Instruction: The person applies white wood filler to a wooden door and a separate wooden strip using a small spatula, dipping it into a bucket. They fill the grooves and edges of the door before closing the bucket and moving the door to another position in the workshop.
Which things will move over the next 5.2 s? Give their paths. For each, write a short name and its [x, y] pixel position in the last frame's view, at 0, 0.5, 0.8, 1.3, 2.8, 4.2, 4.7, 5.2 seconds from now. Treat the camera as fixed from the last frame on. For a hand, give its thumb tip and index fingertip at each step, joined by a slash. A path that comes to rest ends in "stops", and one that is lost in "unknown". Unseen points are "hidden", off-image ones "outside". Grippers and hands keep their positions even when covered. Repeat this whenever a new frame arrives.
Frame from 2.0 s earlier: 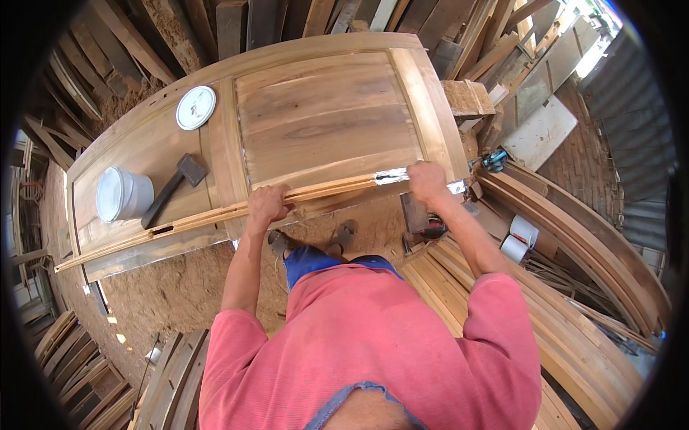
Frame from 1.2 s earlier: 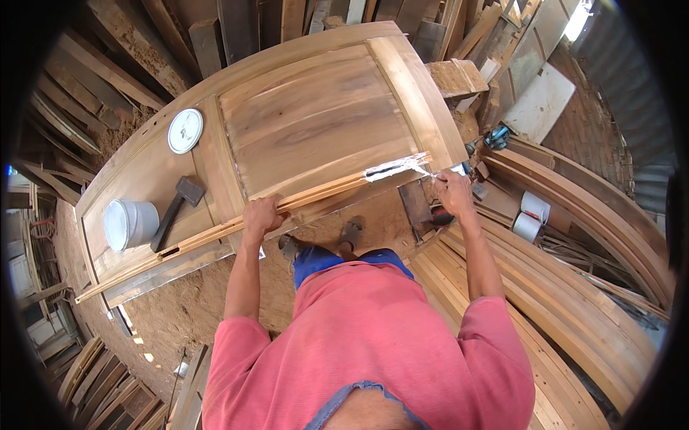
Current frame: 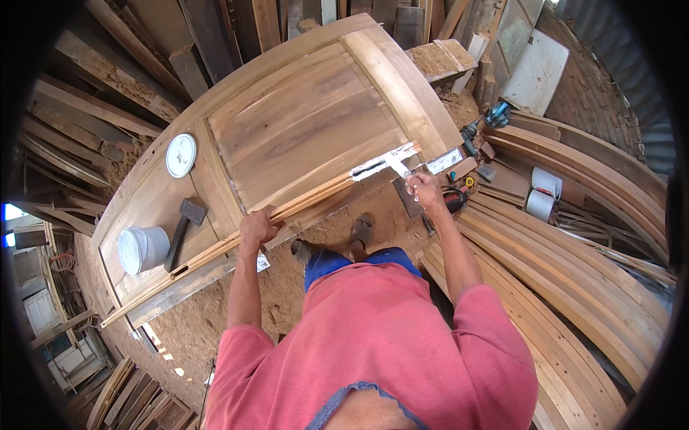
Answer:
small filler-coated spatula: [403, 170] [420, 163] [374, 189] [379, 178] [338, 197] [138, 239] [150, 232] [137, 241]
long grooved wooden strip: [221, 246] [220, 248] [221, 247] [221, 246] [205, 257] [170, 279] stops
left hand: [283, 224]/[275, 210] [283, 225]/[276, 210] [283, 225]/[277, 211] [284, 225]/[277, 210] [268, 221]/[246, 192] [165, 291]/[153, 274] [166, 291]/[158, 278] [164, 290]/[158, 279]
right hand: [409, 176]/[408, 188] [423, 173]/[420, 180] [383, 200]/[384, 211] [385, 190]/[385, 200] [351, 214]/[348, 213] [140, 238]/[142, 234] [149, 234]/[152, 228] [139, 243]/[143, 237]

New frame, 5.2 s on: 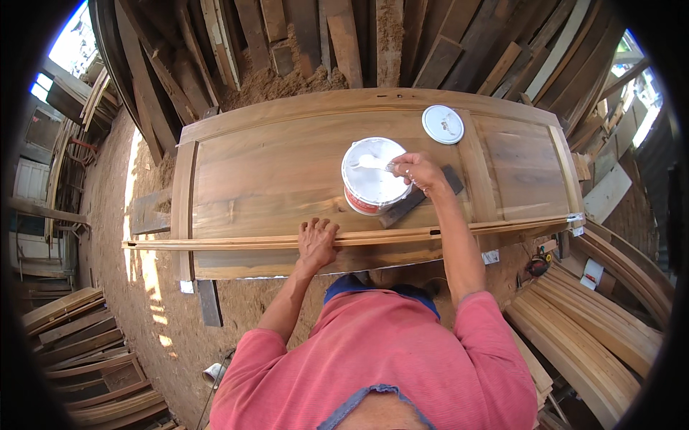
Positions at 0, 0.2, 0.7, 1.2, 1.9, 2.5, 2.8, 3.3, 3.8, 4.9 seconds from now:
small filler-coated spatula: [379, 164] [403, 174] [469, 224] [468, 232] [451, 238] [444, 240] [451, 236] [453, 232] [454, 243] [436, 245]
long grooved wooden strip: [361, 238] [361, 236] [390, 234] [391, 243] [389, 242] [390, 242] [389, 238] stops
left hand: [338, 247]/[337, 228] [338, 246]/[335, 226] [366, 245]/[370, 209] [373, 252]/[369, 241] [375, 251]/[371, 240] [376, 251]/[372, 241] [376, 248]/[371, 238] [375, 243]/[374, 227] stops
right hand: [395, 168]/[391, 165] [421, 177]/[416, 173] [488, 229]/[482, 223] [484, 237]/[480, 231] [467, 245]/[464, 242] [462, 249]/[458, 242] [469, 246]/[467, 239] [467, 245]/[465, 238] [459, 257]/[456, 254] [443, 256]/[444, 253]

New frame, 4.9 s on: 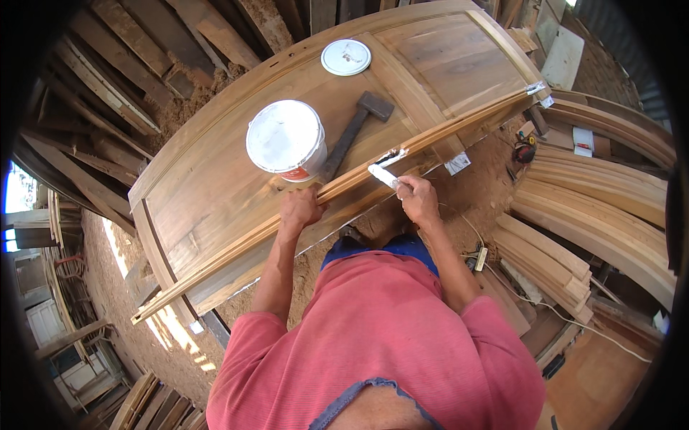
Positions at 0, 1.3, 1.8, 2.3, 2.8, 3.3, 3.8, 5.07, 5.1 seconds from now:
small filler-coated spatula: [386, 177] [401, 164] [416, 159] [417, 162] [393, 173] [404, 155] [324, 116] [314, 118] [320, 116]
long grooved wooden strip: [336, 187] [334, 187] [336, 187] [342, 191] [343, 199] [338, 191] stops
right hand: [399, 185]/[400, 181] [410, 182]/[410, 174] [426, 167]/[425, 166] [430, 170]/[430, 166] [414, 176]/[410, 172] [418, 151]/[419, 148] [344, 110]/[342, 106] [325, 109]/[317, 108] [333, 106]/[324, 106]

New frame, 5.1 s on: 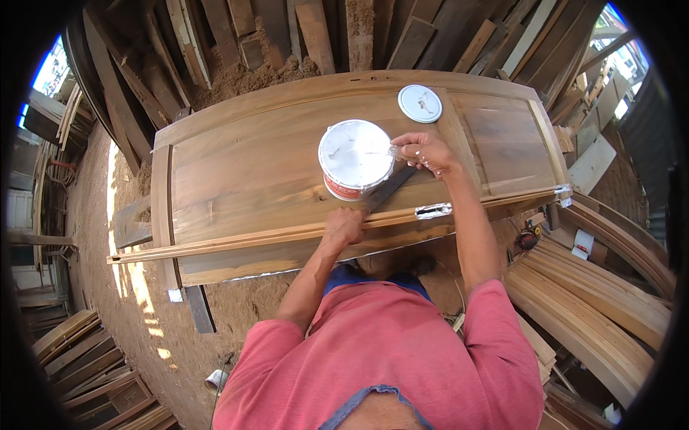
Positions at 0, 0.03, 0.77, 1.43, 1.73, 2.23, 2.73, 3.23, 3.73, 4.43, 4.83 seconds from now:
small filler-coated spatula: [390, 152] [397, 153] [433, 213] [423, 211] [441, 208] [439, 207] [431, 214] [444, 212] [435, 216] [434, 218] [439, 223]
left hand: [359, 228]/[359, 217] [359, 226]/[358, 216] [359, 231]/[356, 217] [361, 232]/[358, 216] [361, 231]/[360, 215] [359, 230]/[355, 216] [362, 234]/[360, 217] [362, 232]/[361, 216] [363, 232]/[362, 216] [362, 235]/[360, 225] [362, 241]/[363, 225]
right hand: [404, 149]/[395, 145] [413, 150]/[403, 145] [445, 218]/[444, 216] [438, 216]/[439, 214] [454, 214]/[455, 213] [450, 213]/[451, 214] [442, 218]/[445, 219] [450, 216]/[453, 218] [440, 218]/[442, 220] [443, 218]/[447, 222] [449, 228]/[451, 229]

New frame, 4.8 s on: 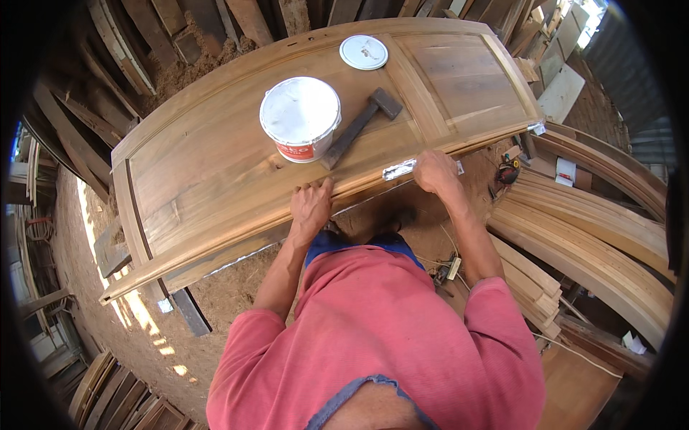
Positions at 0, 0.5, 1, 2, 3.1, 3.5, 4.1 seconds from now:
small filler-coated spatula: [408, 166] [402, 168] [405, 166] [388, 167] [415, 156] [411, 165] [405, 171]
long grooved wooden strip: [346, 187] [347, 185] [338, 172] stops
left hand: [331, 200]/[328, 184] [332, 199]/[330, 181] [326, 190]/[321, 171] stops
right hand: [420, 169]/[423, 170] [414, 169]/[419, 170] [422, 176]/[421, 176] [406, 177]/[398, 184] [428, 165]/[424, 170] [427, 176]/[422, 179] [421, 181]/[411, 185]

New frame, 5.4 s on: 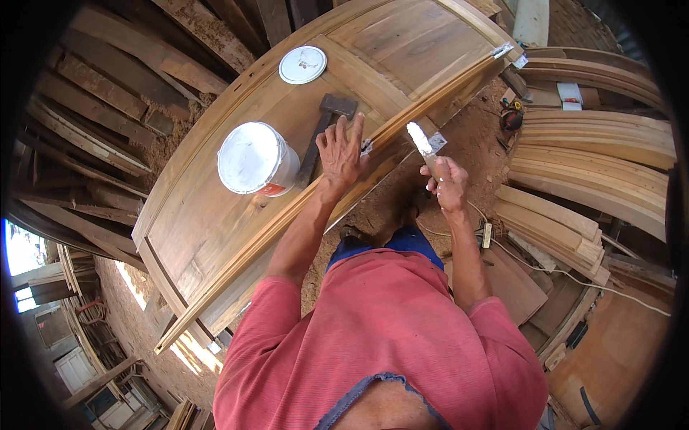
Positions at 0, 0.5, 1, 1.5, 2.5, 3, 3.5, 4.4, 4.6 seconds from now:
small filler-coated spatula: [423, 145] [386, 149] [276, 150] [243, 115] [217, 89] [120, 191] [126, 243] [137, 278] [131, 263]
white bucket with red label: [257, 159] [257, 159] [257, 159] [257, 159] [259, 160] [175, 241] [168, 263] [155, 289] [153, 284]
left hand: [364, 155]/[359, 113] [311, 206]/[275, 181] [262, 236]/[209, 236] [253, 290]/[221, 308] [205, 325]/[190, 339] [207, 368]/[202, 384] [218, 376]/[216, 391] [178, 335]/[184, 330] [179, 342]/[170, 347]
right hand: [441, 157]/[427, 162] [406, 156]/[396, 163] [291, 144]/[290, 146] [259, 120]/[265, 106] [225, 108]/[236, 107] [132, 202]/[139, 200] [134, 249]/[137, 236] [151, 293]/[154, 284] [143, 280]/[144, 266]

